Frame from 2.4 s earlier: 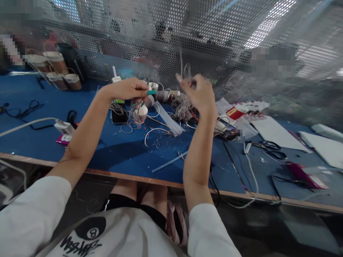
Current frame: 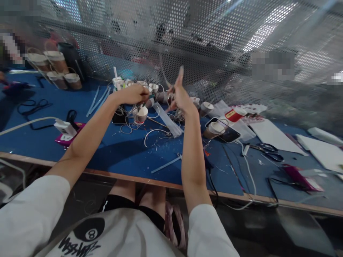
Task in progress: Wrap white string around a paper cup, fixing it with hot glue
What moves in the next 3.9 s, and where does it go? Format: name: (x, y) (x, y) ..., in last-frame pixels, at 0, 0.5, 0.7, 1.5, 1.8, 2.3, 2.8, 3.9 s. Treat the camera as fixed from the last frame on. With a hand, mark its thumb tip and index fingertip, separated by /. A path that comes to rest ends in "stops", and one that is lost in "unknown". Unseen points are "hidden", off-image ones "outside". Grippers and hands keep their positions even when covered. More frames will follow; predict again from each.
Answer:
tangled grey-white string: (169, 89) (160, 110) (162, 89) (165, 103) (169, 85) (162, 111) (159, 102) (185, 66)
left hand: (145, 98)/(142, 102) (145, 96)/(141, 101) (144, 96)/(141, 102) (144, 96)/(140, 101) (143, 95)/(140, 100) (146, 95)/(141, 101) (150, 93)/(144, 100) (150, 82)/(148, 83)
right hand: (177, 74)/(166, 93) (172, 77)/(160, 104) (184, 70)/(161, 91) (163, 78)/(155, 104) (178, 68)/(165, 89) (153, 96)/(155, 111) unknown

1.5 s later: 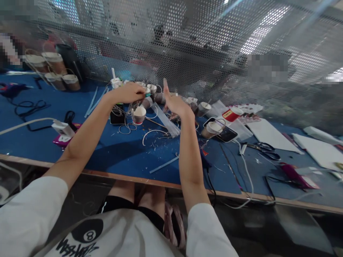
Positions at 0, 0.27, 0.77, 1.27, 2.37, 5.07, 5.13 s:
tangled grey-white string: (163, 104) (167, 86) (161, 112) (157, 102) (182, 67) (188, 91) (188, 90)
left hand: (142, 97)/(139, 102) (142, 95)/(138, 100) (144, 96)/(139, 101) (148, 94)/(142, 100) (148, 83)/(146, 84) (89, 22)/(107, 7) (94, 26)/(104, 7)
right hand: (160, 79)/(153, 104) (176, 69)/(163, 90) (151, 96)/(153, 111) unknown

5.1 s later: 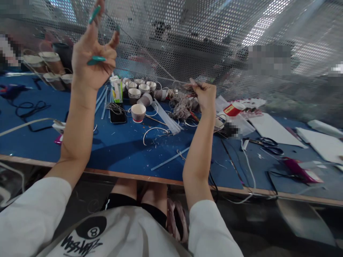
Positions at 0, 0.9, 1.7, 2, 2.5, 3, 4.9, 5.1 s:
tangled grey-white string: (189, 86) (202, 84) (173, 79) (189, 79) (197, 89) hidden (201, 102) (198, 91)
right hand: (190, 79)/(186, 82) (232, 77)/(206, 75) (195, 64)/(170, 72) (209, 68)/(191, 72) (210, 78)/(198, 83) unknown

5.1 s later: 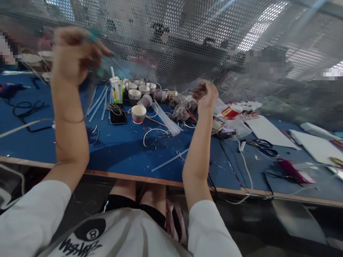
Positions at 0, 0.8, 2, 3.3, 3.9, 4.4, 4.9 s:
tangled grey-white string: (197, 93) (180, 78) (174, 74) (170, 76) (189, 79) (140, 86) (154, 98)
right hand: (207, 82)/(204, 85) (197, 63)/(199, 64) (179, 69)/(181, 57) (174, 63)/(170, 70) (219, 56)/(210, 70) (217, 77)/(211, 89) (150, 88)/(159, 90)

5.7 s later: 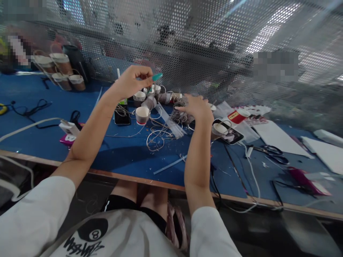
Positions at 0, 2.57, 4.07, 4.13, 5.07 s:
tangled grey-white string: (180, 107) (178, 107) (185, 109) (184, 109) (172, 103)
right hand: (172, 105)/(180, 95) (174, 87)/(181, 101) (178, 87)/(185, 101) (176, 87)/(183, 101) (161, 90)/(172, 95)

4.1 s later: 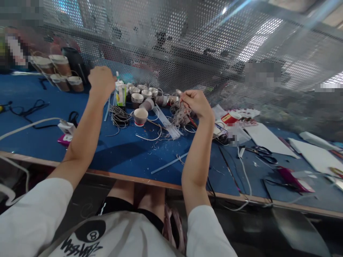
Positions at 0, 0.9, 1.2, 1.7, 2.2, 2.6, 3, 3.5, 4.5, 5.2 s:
tangled grey-white string: (180, 111) (168, 105) (167, 100) (162, 88) (156, 87) (155, 98) (155, 100) (152, 101) (147, 94) (154, 99)
left hand: (151, 78)/(150, 85) (161, 99)/(162, 96) (163, 92)/(158, 100) unknown
right hand: (173, 90)/(179, 103) (159, 93)/(168, 98) (166, 89)/(172, 94) (190, 76)/(185, 85) (202, 76)/(194, 82) (166, 85)/(167, 83) (157, 93)/(158, 88) (155, 97)/(158, 91) (163, 93)/(166, 82) (158, 91)/(155, 88)

